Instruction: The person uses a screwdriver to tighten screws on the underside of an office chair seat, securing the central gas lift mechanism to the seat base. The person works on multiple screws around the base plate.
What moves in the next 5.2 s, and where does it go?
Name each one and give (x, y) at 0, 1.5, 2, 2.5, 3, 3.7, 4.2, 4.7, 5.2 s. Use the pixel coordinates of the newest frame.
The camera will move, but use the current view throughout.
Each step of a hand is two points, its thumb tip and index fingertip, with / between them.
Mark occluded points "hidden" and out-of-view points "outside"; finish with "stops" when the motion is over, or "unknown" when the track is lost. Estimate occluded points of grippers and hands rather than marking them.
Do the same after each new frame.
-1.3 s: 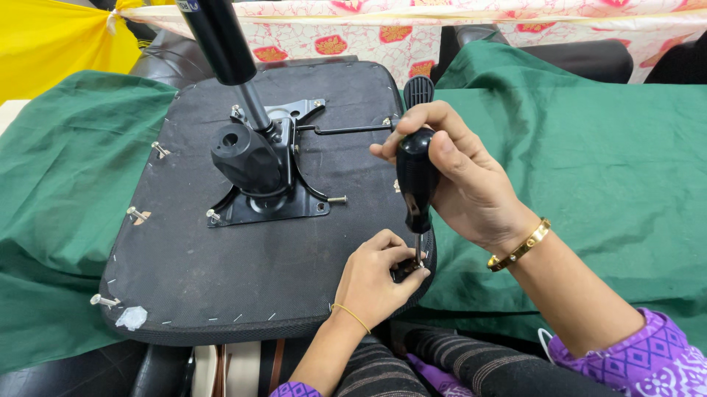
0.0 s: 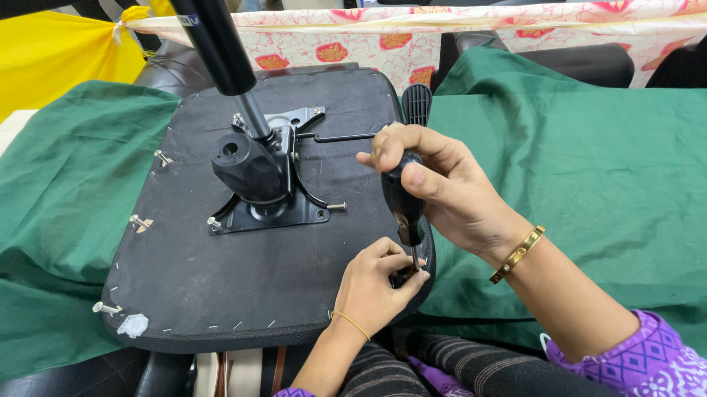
black-handled screwdriver: (407, 210) (427, 200) (422, 193) (423, 197) (420, 194) (415, 196) (429, 195) (426, 202) (427, 204)
left hand: (426, 275)/(418, 266) (428, 280)/(417, 262) (438, 217)/(427, 178) (451, 217)/(412, 188) (447, 222)/(412, 197) (442, 224)/(410, 200) (444, 234)/(423, 201) (452, 233)/(417, 221) (437, 277)/(418, 250)
right hand: (410, 170)/(386, 167) (461, 118)/(425, 141) (428, 151)/(413, 129) (422, 170)/(424, 128) (423, 168)/(407, 134) (429, 160)/(404, 133) (451, 150)/(433, 129) (465, 148)/(425, 148) (452, 167)/(432, 167)

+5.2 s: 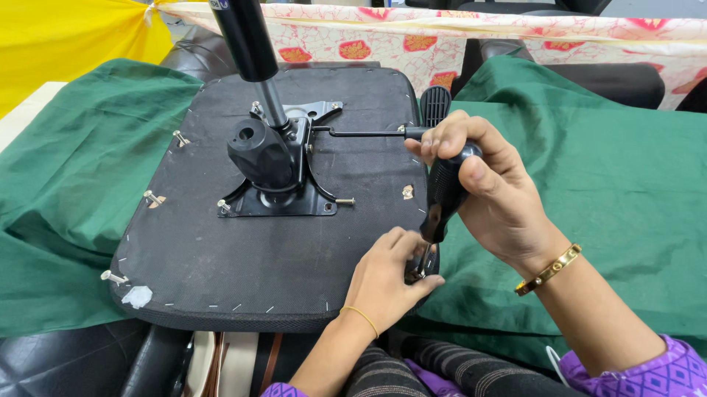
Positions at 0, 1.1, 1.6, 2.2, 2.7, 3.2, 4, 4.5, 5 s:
black-handled screwdriver: (442, 203) (429, 195) (407, 190) (429, 172) (414, 202) (400, 220) (442, 217) (467, 223) (412, 200)
small silver screw: (420, 276) (418, 273) (421, 271) (421, 267) (420, 271) (419, 274) (430, 272) (426, 282) (412, 264)
left hand: (442, 279)/(425, 250) (435, 275)/(418, 274) (435, 274)/(422, 269) (432, 271)/(423, 267) (427, 275)/(420, 266) (430, 280)/(428, 273) (432, 280)/(428, 267) (430, 291)/(429, 275) (421, 272)/(418, 267)
right hand: (471, 168)/(451, 167) (420, 172)/(414, 131) (410, 167)/(377, 175) (448, 109)/(409, 174) (426, 149)/(385, 189) (402, 152)/(379, 188) (434, 169)/(418, 190) (478, 196)/(468, 238) (411, 149)/(403, 161)

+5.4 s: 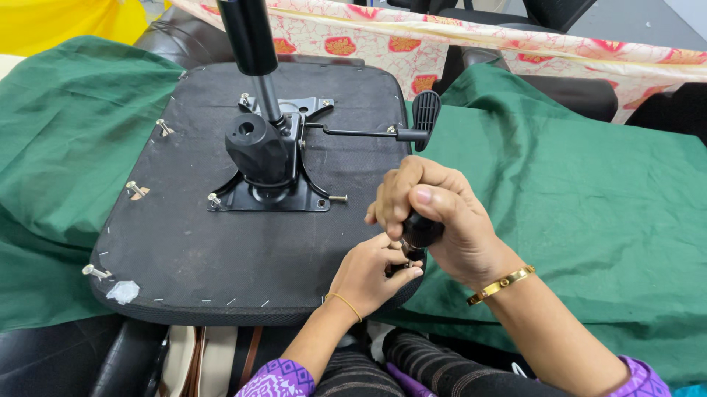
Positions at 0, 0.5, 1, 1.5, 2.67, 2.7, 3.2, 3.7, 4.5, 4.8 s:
black-handled screwdriver: (419, 234) (416, 231) (435, 210) (442, 210) (432, 208) (428, 209) (438, 202) (433, 205) stops
right hand: (418, 190)/(408, 212) (417, 193)/(408, 224) (466, 154)/(433, 175) (469, 164)/(427, 175) (457, 180)/(434, 157) (456, 179)/(429, 158) (457, 169)/(444, 152) (439, 171)/(435, 157) (427, 161)/(426, 156) (467, 154)/(437, 154)

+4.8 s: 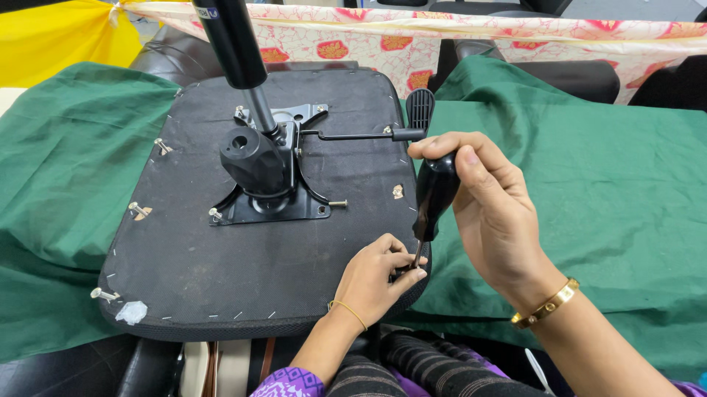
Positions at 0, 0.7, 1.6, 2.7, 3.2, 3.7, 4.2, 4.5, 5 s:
black-handled screwdriver: (431, 205) (433, 206) (411, 210) (432, 205) (436, 206) (435, 210) (422, 212) (431, 206) (436, 203)
right hand: (464, 151)/(433, 152) (465, 154)/(443, 149) (429, 170)/(400, 172) (468, 148)/(437, 154) (453, 162)/(437, 156) (469, 161)/(427, 163) (455, 153)/(414, 165) (448, 161)/(429, 156) (473, 156)/(444, 147)

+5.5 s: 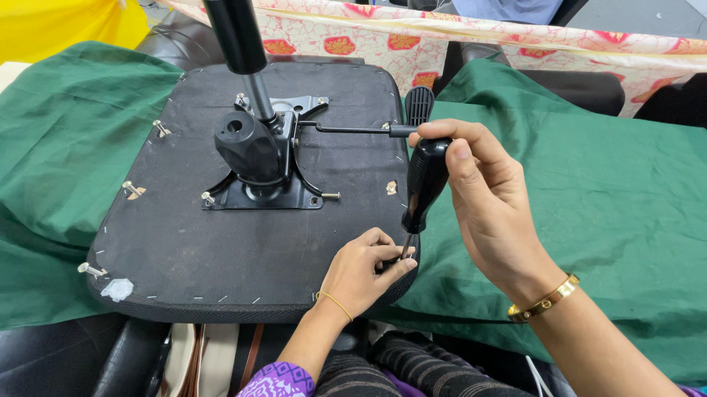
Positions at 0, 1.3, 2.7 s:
right hand: (455, 147)/(426, 137) (452, 143)/(415, 143) (426, 180)/(428, 144)

